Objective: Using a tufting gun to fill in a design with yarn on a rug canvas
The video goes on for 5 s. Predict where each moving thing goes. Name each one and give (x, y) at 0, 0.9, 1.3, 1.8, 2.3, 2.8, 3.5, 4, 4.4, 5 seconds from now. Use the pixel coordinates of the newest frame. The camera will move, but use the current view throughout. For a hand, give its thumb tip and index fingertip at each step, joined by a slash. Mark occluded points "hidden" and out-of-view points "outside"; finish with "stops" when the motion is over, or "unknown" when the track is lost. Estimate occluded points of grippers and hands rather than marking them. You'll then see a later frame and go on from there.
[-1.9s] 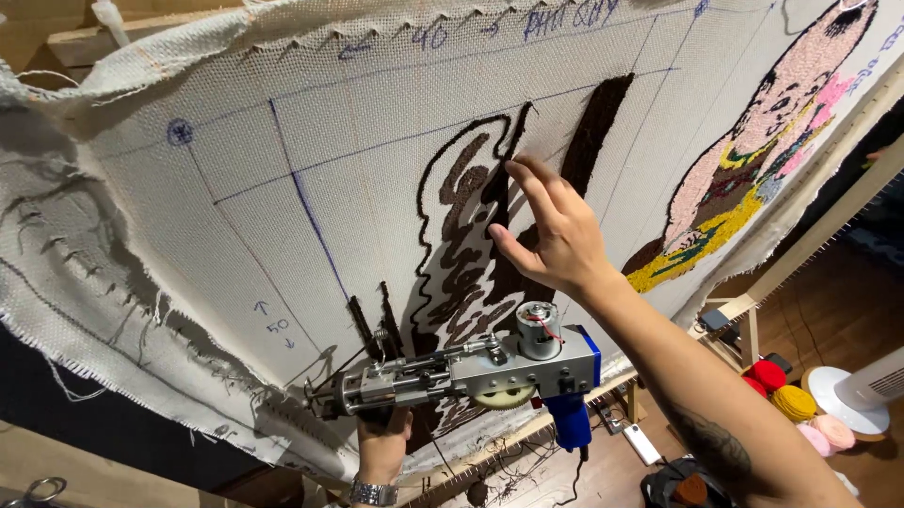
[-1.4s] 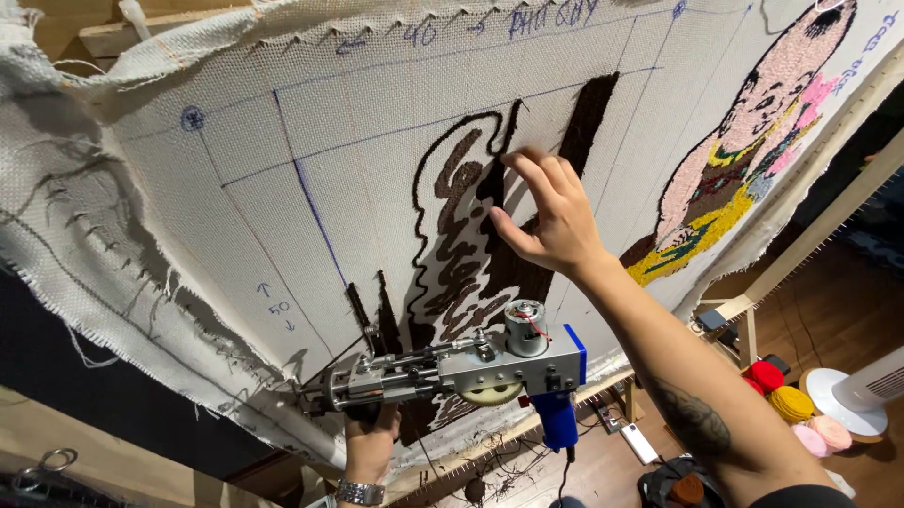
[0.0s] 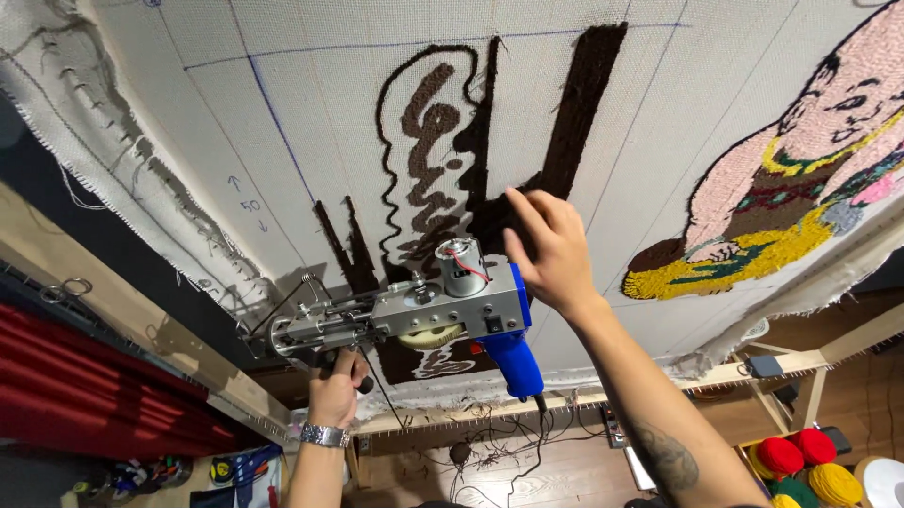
silver and blue tufting gun: (424, 316) (420, 333) (414, 330) (533, 373) (565, 402) (586, 370) (586, 345) (582, 339) (555, 321) (527, 311)
left hand: (350, 342)/(354, 375) (350, 357)/(347, 383) (345, 341)/(354, 363) (440, 342)/(441, 337) (480, 354)/(480, 348) (510, 325)/(516, 325) (513, 304)/(514, 295) (514, 296)/(508, 286) (504, 281)/(502, 277) (484, 267)/(478, 260)
right hand: (510, 232)/(511, 192) (471, 249)/(475, 214) (518, 370)/(473, 339) (541, 443)/(552, 434) (563, 475)/(555, 471) (563, 450)/(588, 448) (546, 420)/(566, 426) (539, 404)/(561, 411) (532, 395)/(555, 404) (506, 395)/(521, 373)

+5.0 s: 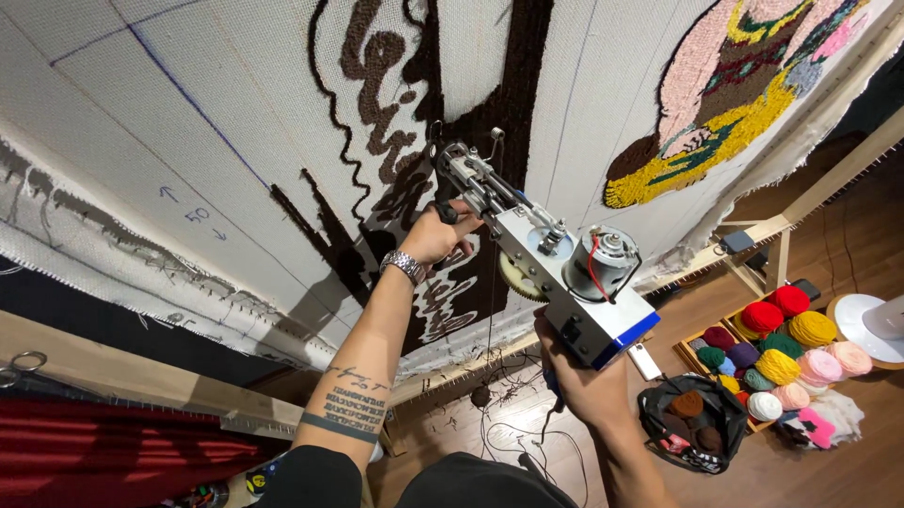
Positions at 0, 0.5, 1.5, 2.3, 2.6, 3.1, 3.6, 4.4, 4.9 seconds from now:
silver and blue tufting gun: (540, 254) (532, 242) (538, 240) (602, 255) (640, 260) (678, 247) (676, 241) (689, 187) (666, 158)
left hand: (481, 220)/(471, 214) (448, 234)/(463, 247) (477, 193)/(481, 198) (517, 223)/(521, 222) (546, 232)/(540, 231) (571, 226)/(573, 232) (556, 242)/(552, 245) (537, 180)/(556, 181) (515, 161)/(535, 170)
right hand: (544, 344)/(552, 318) (538, 330)/(544, 305) (544, 333)/(541, 314) (618, 345)/(633, 310) (650, 348)/(684, 312) (687, 344)/(699, 356) (700, 354)/(678, 311) (702, 337)/(684, 294) (671, 303)/(659, 273)

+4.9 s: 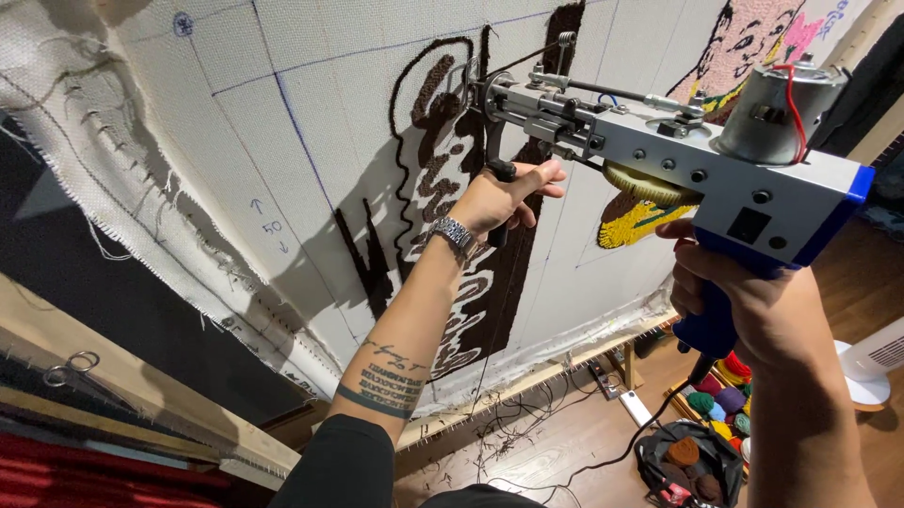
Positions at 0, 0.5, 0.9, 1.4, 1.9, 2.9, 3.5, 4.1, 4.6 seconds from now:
silver and blue tufting gun: (664, 155) (644, 155) (599, 148) (609, 140) (669, 161) (654, 159) (606, 148) (605, 136) (629, 143)
left hand: (555, 164)/(563, 178) (546, 158)/(558, 173) (531, 146)/(534, 161) (528, 136)/(538, 140) (554, 165)/(572, 166) (560, 191)/(558, 202) (538, 153)/(541, 163) (533, 139)/(540, 140) (542, 150)/(549, 150)
right hand: (678, 249)/(667, 233) (657, 246)/(653, 230) (604, 233)/(603, 219) (612, 234)/(612, 225) (685, 257)/(668, 230) (675, 251)/(661, 230) (619, 236)/(614, 219) (612, 225)/(619, 218) (639, 236)/(630, 218)

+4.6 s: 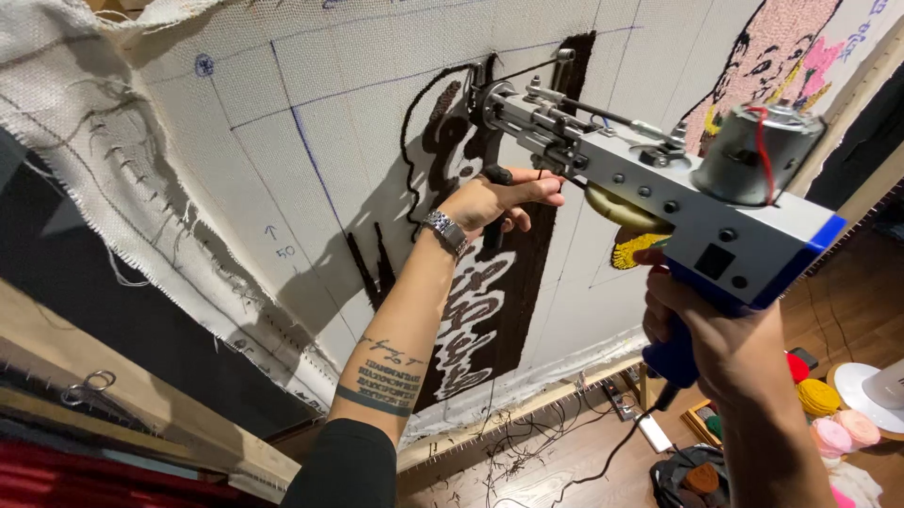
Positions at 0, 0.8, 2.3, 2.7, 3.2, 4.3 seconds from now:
silver and blue tufting gun: (641, 181) (707, 223) (576, 311) (573, 309) (591, 290) (653, 259)
left hand: (552, 184)/(560, 181) (590, 224)/(599, 221) (475, 302)/(472, 296) (475, 297)/(472, 304) (496, 286)/(490, 301) (560, 265)/(567, 268)
right hand: (651, 279)/(642, 259) (727, 325)/(708, 291) unknown

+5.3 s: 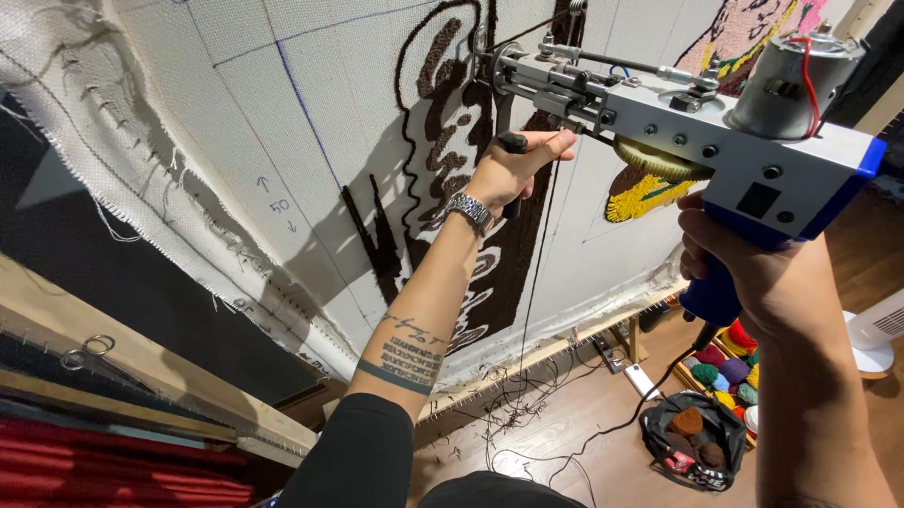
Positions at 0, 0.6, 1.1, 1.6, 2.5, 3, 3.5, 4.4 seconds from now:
silver and blue tufting gun: (671, 130) (621, 123) (598, 112) (619, 101) (728, 138) (767, 140) (697, 131) (679, 125)
left hand: (570, 133)/(573, 143) (546, 120)/(552, 129) (537, 104)/(542, 116) (537, 96)/(541, 120) (593, 140)/(605, 141) (620, 161)/(613, 169) (579, 176)/(571, 180) (549, 187)/(540, 183)
right hand: (685, 216)/(695, 209) (636, 211)/(639, 194) (611, 196)/(617, 188) (628, 186)/(635, 182) (749, 232)/(723, 208) (780, 235)/(767, 226) (727, 222)/(704, 202) (709, 213)/(685, 195)

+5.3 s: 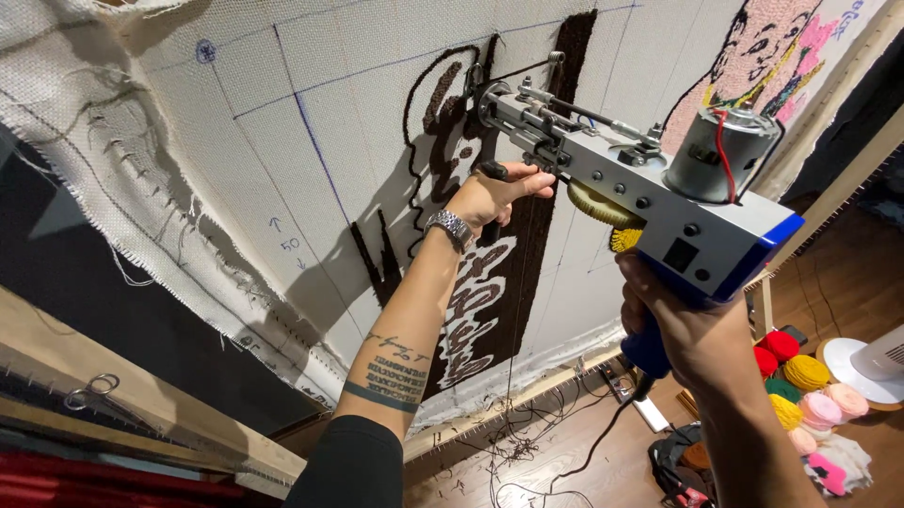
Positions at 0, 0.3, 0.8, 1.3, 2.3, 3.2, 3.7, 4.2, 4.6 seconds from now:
silver and blue tufting gun: (619, 179) (656, 192) (666, 193) (625, 171) (624, 153) (700, 199) (753, 265) (689, 248) (614, 233)
left hand: (551, 177)/(540, 168) (574, 197)/(572, 190) (579, 201)/(576, 190) (557, 174)/(549, 167) (550, 155)/(550, 156) (581, 190)/(593, 189) (623, 237)/(620, 245) (573, 248)/(585, 253) (507, 287)/(512, 285)
right hand: (628, 268)/(630, 257) (675, 283)/(663, 269) (688, 288)/(674, 270) (635, 255)/(643, 248) (633, 242)/(638, 232) (715, 284)/(694, 271) (766, 356)/(737, 350) (757, 317)/(728, 303) (748, 168)/(675, 174)

